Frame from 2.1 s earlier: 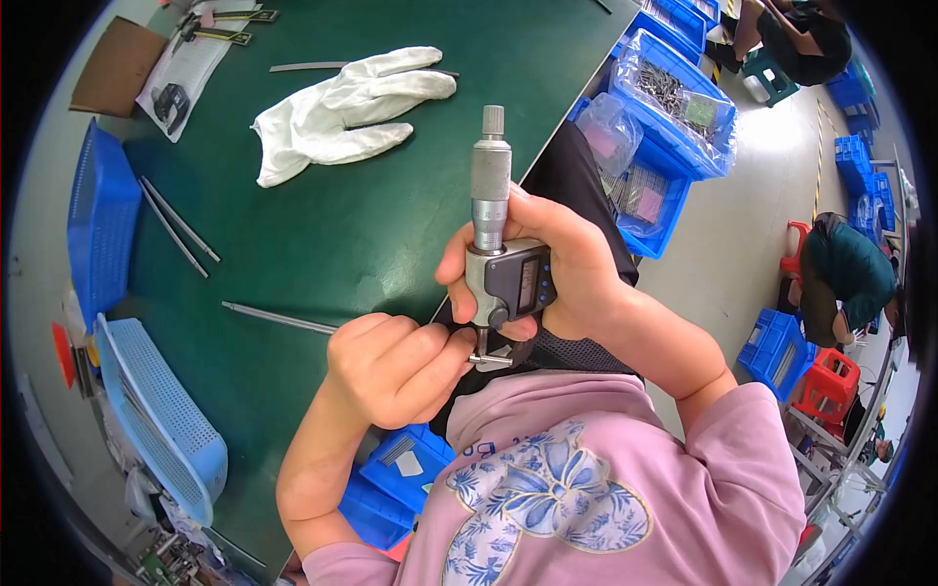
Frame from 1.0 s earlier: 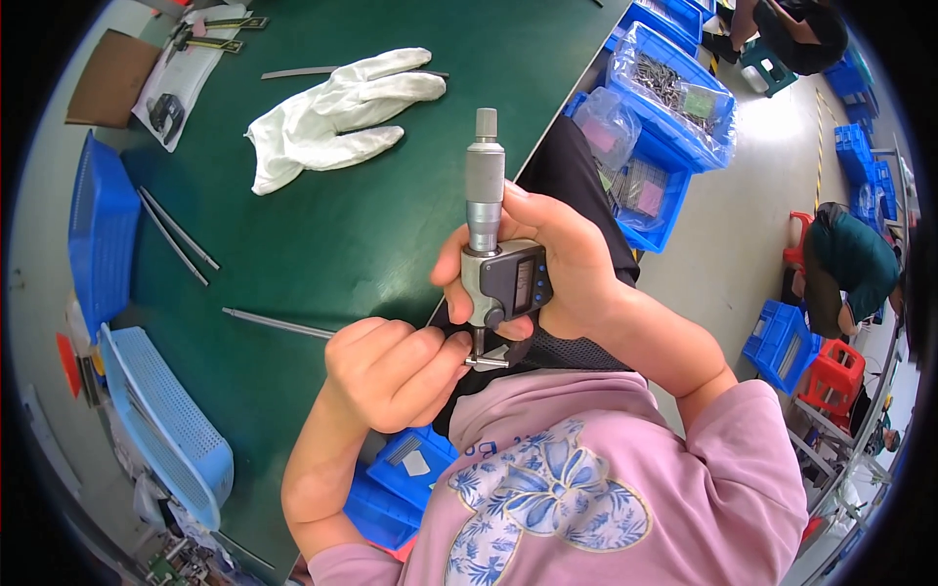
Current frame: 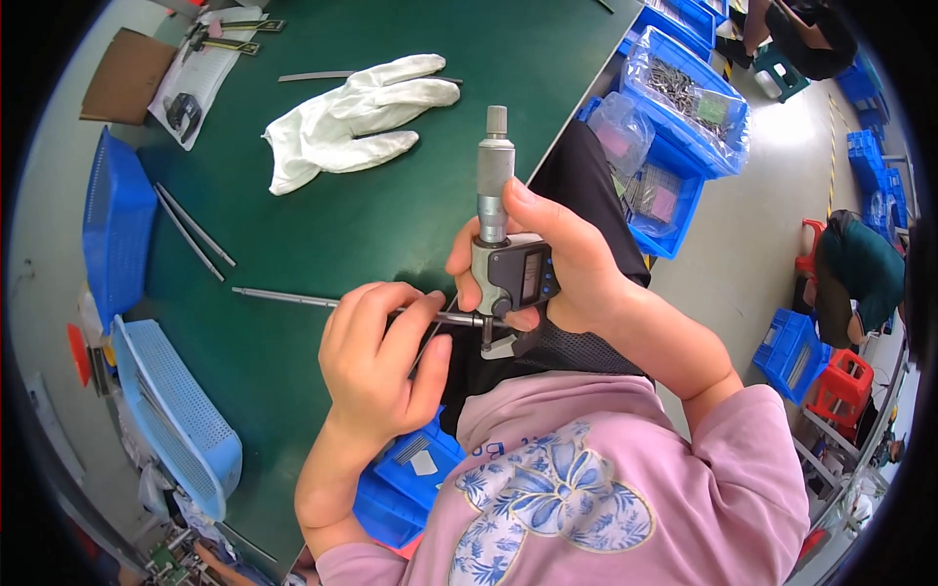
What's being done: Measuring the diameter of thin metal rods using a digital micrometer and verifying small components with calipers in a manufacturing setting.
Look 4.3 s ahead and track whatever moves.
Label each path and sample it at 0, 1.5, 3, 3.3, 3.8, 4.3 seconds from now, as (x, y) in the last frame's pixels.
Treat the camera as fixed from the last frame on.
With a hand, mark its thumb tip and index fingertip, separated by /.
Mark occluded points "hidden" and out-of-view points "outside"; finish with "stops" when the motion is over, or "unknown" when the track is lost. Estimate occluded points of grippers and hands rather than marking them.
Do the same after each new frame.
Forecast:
grey digital micrometer: (504, 256) (631, 89) (313, 88) (334, 78) (337, 83) (324, 91)
thin shiny metal rod: (363, 308) (287, 428) (259, 297) stops
white fabric glove: (349, 123) (349, 123) (313, 159) (327, 148) (373, 153) (377, 162)
left hand: (442, 337)/(434, 296) (373, 373)/(398, 349) (300, 156)/(290, 185) (294, 153)/(298, 160) (331, 162)/(318, 164) (317, 178)/(299, 191)
right hand: (512, 177)/(462, 271) (682, 32)/(575, 65) (301, 9)/(283, 96) (342, 6)/(302, 79) (352, 5)/(305, 80) (336, 4)/(287, 95)

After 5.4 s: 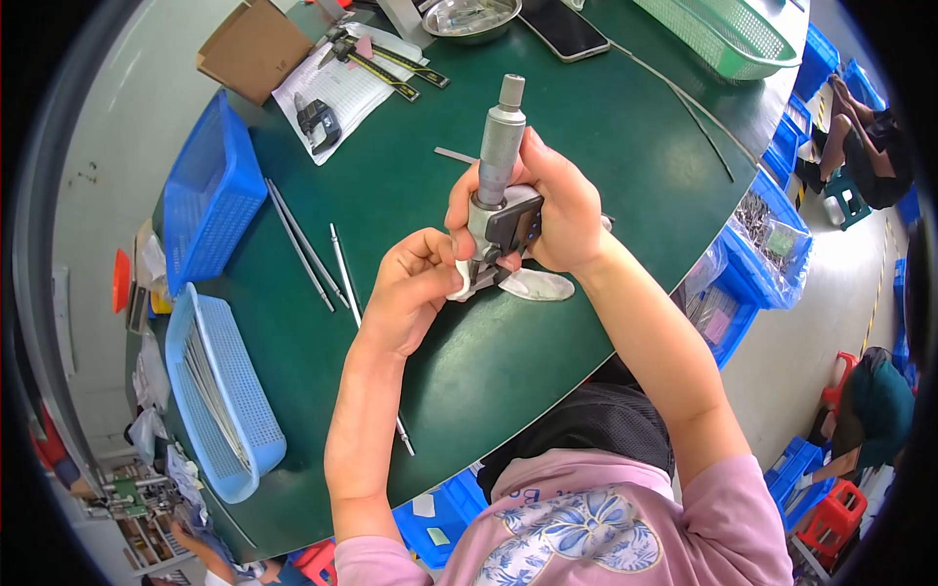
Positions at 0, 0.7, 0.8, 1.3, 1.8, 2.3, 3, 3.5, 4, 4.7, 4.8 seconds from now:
grey digital micrometer: (501, 209) (473, 187) (483, 192) (502, 197) (497, 205) (490, 208) (491, 209) (495, 209) (504, 205) (498, 208) (495, 206)
white fabric glove: (520, 278) (482, 263) stops
left hand: (461, 272)/(450, 260) (424, 227)/(465, 216) (432, 223)/(467, 217) (448, 222)/(474, 219) (444, 225)/(472, 228) stops
right hand: (530, 130)/(463, 212) (551, 117)/(513, 100) (580, 129)/(563, 107) (594, 146)/(590, 151) (602, 146)/(597, 164) (594, 145)/(590, 168) (595, 160)/(595, 165) (599, 156)/(600, 170) (600, 157)/(601, 168) (590, 171)/(592, 173) (590, 174)/(589, 166)

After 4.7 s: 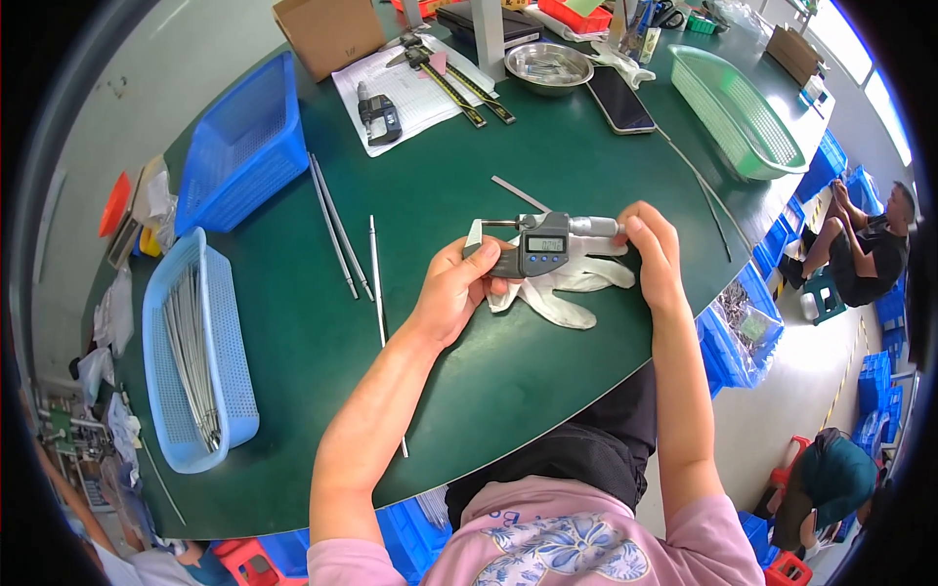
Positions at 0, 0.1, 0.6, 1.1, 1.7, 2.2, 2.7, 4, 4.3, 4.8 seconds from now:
grey digital micrometer: (542, 242) (540, 240) (533, 225) (544, 232) (543, 231) (548, 241) (550, 244) (431, 96) (407, 96) (428, 108)
left hand: (490, 241)/(510, 251) (490, 241)/(512, 249) (487, 241)/(507, 241) (495, 246)/(511, 245) (495, 244)/(514, 245) (498, 241)/(518, 250) (501, 244)/(520, 254) (345, 138)/(397, 126) (332, 137)/(387, 134) (351, 135)/(402, 137)
right hand: (624, 230)/(623, 232) (625, 232)/(623, 226) (533, 261)/(536, 234) (545, 252)/(536, 234) (601, 200)/(592, 209) (603, 235)/(603, 206) (613, 215)/(605, 197) (466, 111)/(446, 81) (515, 73)/(519, 44) (554, 28)/(519, 27)

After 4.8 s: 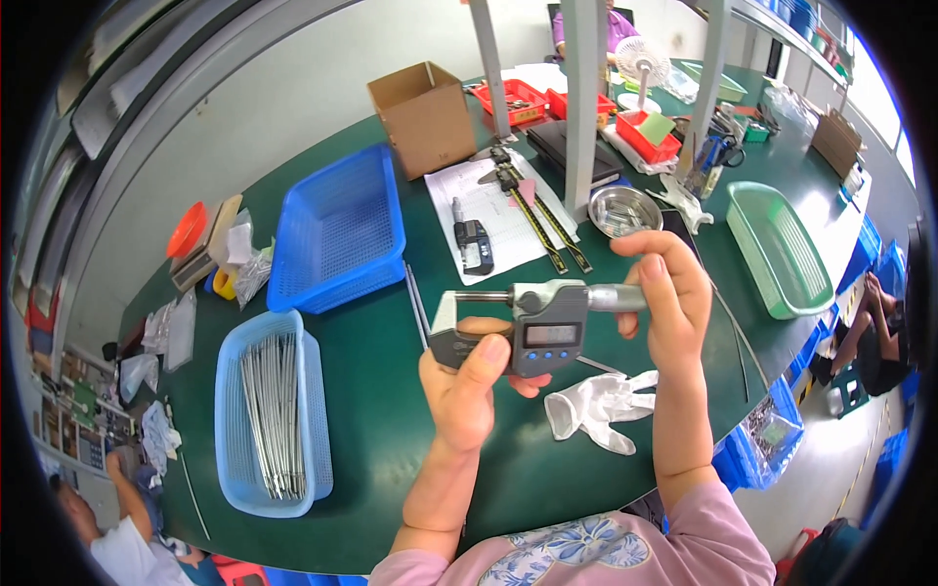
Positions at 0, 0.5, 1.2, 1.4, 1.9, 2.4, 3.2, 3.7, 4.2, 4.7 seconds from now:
grey digital micrometer: (547, 322) (540, 316) (527, 315) (525, 316) (529, 313) (534, 312) (525, 313) (538, 311) (518, 312) (517, 310)
left hand: (492, 342)/(523, 336) (490, 347)/(510, 331) (476, 344)/(500, 328) (471, 339)/(501, 331) (478, 342)/(504, 330) (487, 341)/(506, 326) (474, 340)/(501, 329) (493, 340)/(507, 325) (464, 340)/(492, 329) (465, 340)/(489, 327)
right hand: (646, 261)/(619, 245) (549, 365)/(530, 325) (609, 277)/(602, 257) (605, 300)/(614, 265) (578, 320)/(554, 293) (558, 334)/(542, 309) (597, 298)/(580, 274) (545, 352)/(533, 318) (598, 294)/(611, 268) (597, 284)/(585, 266)

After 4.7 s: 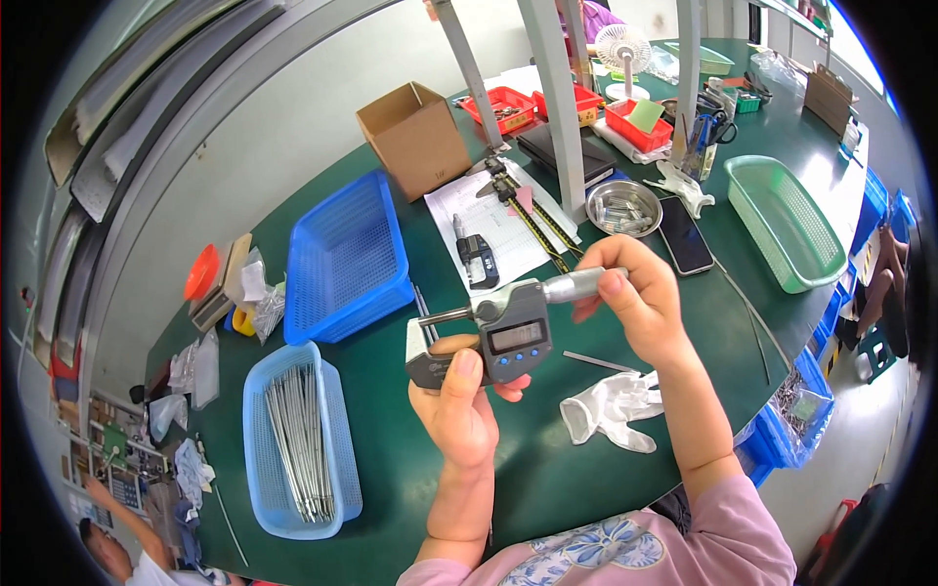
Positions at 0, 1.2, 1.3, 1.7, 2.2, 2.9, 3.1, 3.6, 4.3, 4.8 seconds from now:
grey digital micrometer: (513, 322) (506, 330) (519, 333) (517, 327) (529, 325) (512, 330) (508, 325) (532, 325) (521, 332) (524, 327)
left hand: (463, 358)/(489, 341) (449, 362)/(480, 345) (463, 364)/(492, 347) (470, 363)/(493, 344) (480, 362)/(496, 342) (459, 363)/(485, 345) (460, 362)/(485, 343) (483, 361)/(499, 342) (462, 361)/(492, 347) (479, 360)/(496, 344)
right hand: (590, 287)/(579, 269) (591, 306)/(588, 270) (600, 304)/(595, 281) (539, 380)/(519, 339) (540, 360)/(531, 333) (595, 293)/(590, 276) (591, 300)/(563, 280) (534, 372)/(520, 339) (597, 299)/(593, 287) (531, 375)/(515, 343)

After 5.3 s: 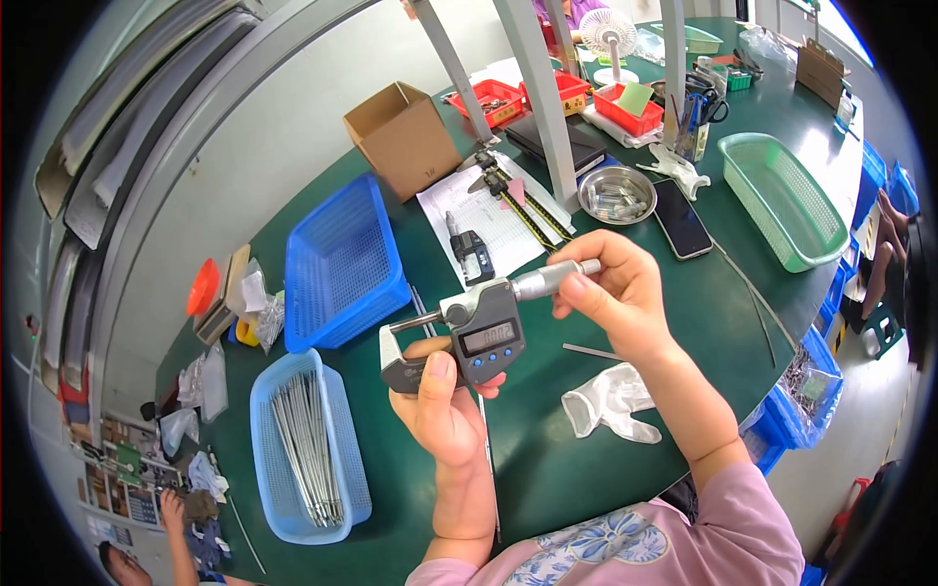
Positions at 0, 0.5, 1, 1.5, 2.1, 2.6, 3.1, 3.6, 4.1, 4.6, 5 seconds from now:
grey digital micrometer: (484, 324) (488, 327) (520, 321) (489, 326) (494, 325) (519, 315) (506, 306) (602, 358) (613, 394) (624, 403) (632, 413)
left hand: (433, 362)/(459, 344) (438, 364)/(462, 344) (470, 359)/(487, 340) (434, 358)/(464, 342) (445, 360)/(469, 343) (471, 351)/(490, 333) (464, 328)/(494, 321) (551, 368)/(571, 367) (564, 412)/(584, 405) (578, 417)/(596, 410) (589, 429)/(606, 418)
right hand: (563, 285)/(559, 260) (557, 314)/(548, 288) (525, 363)/(513, 337) (568, 300)/(570, 267) (564, 306)/(545, 294) (527, 356)/(514, 333) (665, 339)/(678, 318) (728, 377)/(718, 358) (720, 372)/(703, 388) (711, 406)/(723, 376) (712, 401)/(689, 394)

